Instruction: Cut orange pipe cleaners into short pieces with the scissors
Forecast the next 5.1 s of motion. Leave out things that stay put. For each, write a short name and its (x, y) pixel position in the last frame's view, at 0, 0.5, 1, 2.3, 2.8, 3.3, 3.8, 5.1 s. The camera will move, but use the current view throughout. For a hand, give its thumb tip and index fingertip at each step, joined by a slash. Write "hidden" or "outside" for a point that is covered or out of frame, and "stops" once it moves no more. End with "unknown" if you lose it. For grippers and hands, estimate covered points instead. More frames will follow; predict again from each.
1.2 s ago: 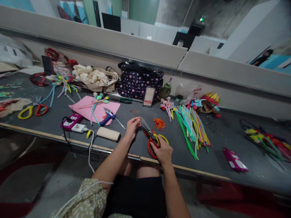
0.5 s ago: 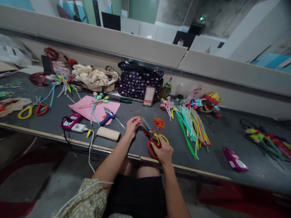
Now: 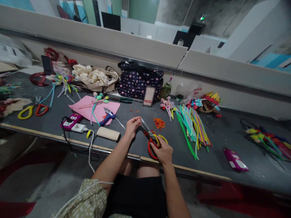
scissors with red and yellow handles: (151, 134) (151, 134) (151, 135) (161, 132) (160, 132) (161, 133) (163, 133) (170, 134)
short orange pipe cleaner piece: (140, 123) (140, 123) (140, 124) (135, 120) hidden hidden hidden hidden
left hand: (141, 120)/(140, 118) (141, 120)/(140, 118) (141, 120)/(140, 118) (135, 119)/(133, 117) unknown
right hand: (152, 143)/(157, 136) (152, 143)/(157, 136) (152, 143)/(156, 136) (159, 138)/(165, 135) (159, 139)/(164, 136) (159, 139)/(163, 136) (162, 139)/(165, 136) (169, 139)/(171, 137)

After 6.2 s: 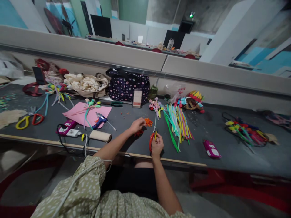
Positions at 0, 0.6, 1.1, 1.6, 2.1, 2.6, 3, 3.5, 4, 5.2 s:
scissors with red and yellow handles: (154, 132) (142, 132) (139, 135) stops
short orange pipe cleaner piece: (145, 124) (130, 121) (129, 122) stops
left hand: (145, 125)/(145, 126) (130, 119)/(129, 120) (129, 120)/(128, 119) (129, 121)/(129, 121) (130, 121)/(130, 121) (129, 121)/(129, 121) (129, 121)/(129, 121) (129, 121)/(129, 121) stops
right hand: (153, 137)/(155, 134) (143, 140)/(147, 135) (140, 142)/(145, 136) stops

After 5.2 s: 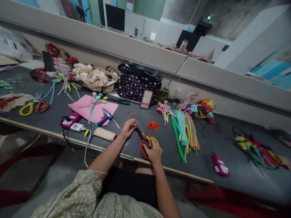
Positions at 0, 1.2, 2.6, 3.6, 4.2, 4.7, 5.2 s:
scissors with red and yellow handles: (144, 137) (144, 137) (145, 137) (149, 135) (150, 135) (151, 135) (158, 136)
short orange pipe cleaner piece: (135, 124) (136, 123) (136, 125) (135, 123) (135, 118) (130, 112) hidden
left hand: (135, 120)/(135, 121) (136, 122)/(135, 120) (137, 123)/(136, 121) (135, 121)/(134, 119) (133, 118)/(132, 117) (130, 111)/(129, 110) (143, 133)/(143, 131)
right hand: (145, 144)/(149, 138) (145, 144)/(150, 138) (145, 144)/(149, 138) (149, 140)/(155, 135) (150, 141)/(155, 136) (151, 142)/(156, 137) (157, 144)/(162, 141)

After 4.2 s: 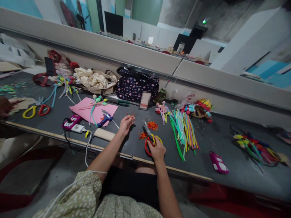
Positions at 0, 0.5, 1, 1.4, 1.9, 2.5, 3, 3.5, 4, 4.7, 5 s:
scissors with red and yellow handles: (149, 134) (150, 135) (157, 136) (160, 139) (159, 139) (159, 138) (157, 137) (148, 140) (147, 138) stops
short orange pipe cleaner piece: (134, 119) (129, 113) hidden hidden hidden hidden hidden hidden hidden hidden hidden
short orange pipe cleaner piece: hidden hidden hidden hidden hidden (148, 125) (141, 125) (138, 125) stops
left hand: (132, 118)/(131, 117) (129, 112)/(128, 111) (142, 132)/(142, 131) (142, 132)/(142, 130) (147, 127)/(148, 127) (149, 127)/(148, 127) (143, 124)/(142, 123) (139, 124)/(138, 124) stops
right hand: (149, 141)/(154, 136) (150, 141)/(155, 136) (156, 143)/(161, 140) (159, 143)/(163, 140) (158, 143)/(162, 140) (158, 143)/(161, 140) (156, 144)/(161, 140) (150, 147)/(154, 141) (149, 144)/(153, 138) stops

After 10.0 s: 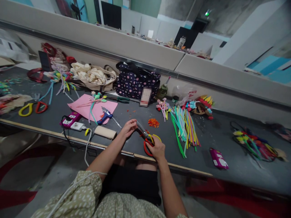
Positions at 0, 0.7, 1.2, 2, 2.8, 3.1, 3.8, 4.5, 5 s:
scissors with red and yellow handles: (146, 135) (146, 135) (146, 135) (146, 135) (146, 136) (146, 135) (146, 134) (147, 135) (150, 127)
right hand: (147, 142)/(151, 136) (147, 142)/(150, 135) (147, 142)/(150, 136) (146, 142)/(151, 135) (147, 143)/(151, 136) (147, 143)/(151, 136) (147, 142)/(151, 136) (149, 140)/(153, 135) (149, 132)/(154, 127)

